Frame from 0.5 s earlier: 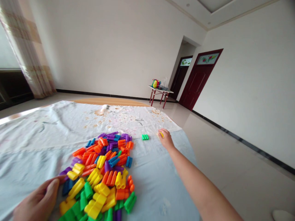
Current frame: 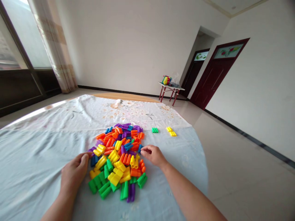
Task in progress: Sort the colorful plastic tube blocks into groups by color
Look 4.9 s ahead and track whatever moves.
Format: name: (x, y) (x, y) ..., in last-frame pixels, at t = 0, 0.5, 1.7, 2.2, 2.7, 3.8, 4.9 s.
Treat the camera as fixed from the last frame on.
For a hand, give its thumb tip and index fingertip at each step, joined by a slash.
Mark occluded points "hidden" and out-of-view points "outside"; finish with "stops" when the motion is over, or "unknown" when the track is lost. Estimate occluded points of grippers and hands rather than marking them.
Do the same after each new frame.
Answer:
orange three-tube block: (125, 159) (124, 159) (160, 144) (159, 147) stops
orange tube block: (142, 166) (142, 166) (142, 166) (142, 166) (142, 166) (142, 166) (147, 175)
right hand: (141, 152)/(140, 152) (124, 168)/(123, 156) (162, 147)/(158, 142) (163, 148)/(157, 144) (163, 149)/(158, 144) (141, 167)/(140, 159) (141, 189)/(142, 176)

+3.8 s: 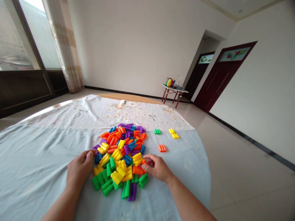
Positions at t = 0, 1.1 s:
orange tube block: (144, 163) (148, 174)
right hand: (143, 166)/(142, 158) (142, 188)/(144, 176)

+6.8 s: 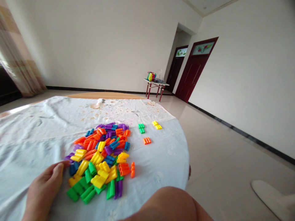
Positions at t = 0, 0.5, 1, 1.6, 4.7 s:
left hand: (61, 166)/(65, 166) (61, 166)/(66, 166) (63, 166)/(70, 165) (64, 166)/(71, 164) (63, 165)/(69, 164)

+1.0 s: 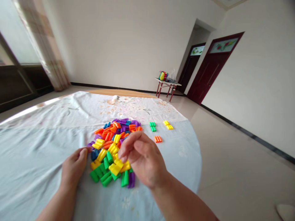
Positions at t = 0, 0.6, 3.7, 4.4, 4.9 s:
right hand: (132, 143)/(126, 150) (105, 170)/(101, 165) (150, 138)/(148, 137) (150, 145)/(147, 145) (148, 145)/(145, 145)

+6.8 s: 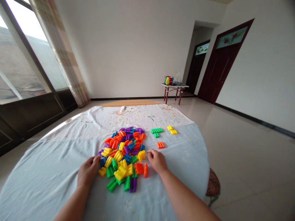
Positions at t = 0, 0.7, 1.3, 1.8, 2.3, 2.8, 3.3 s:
orange three-tube block: (139, 168) (139, 168) (138, 166) (143, 154) (155, 156) (156, 161) (169, 142)
right hand: (149, 155)/(147, 154) (147, 156)/(145, 155) (132, 177)/(131, 161) (139, 160)/(140, 148) (151, 161)/(154, 153) (158, 166)/(152, 158) (171, 146)/(167, 139)

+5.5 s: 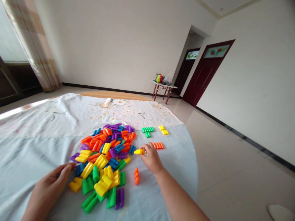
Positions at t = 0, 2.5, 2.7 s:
yellow tube block: (139, 152) (164, 127) (164, 127)
right hand: (140, 156)/(138, 151) (163, 130)/(160, 128) (149, 141)/(146, 141)

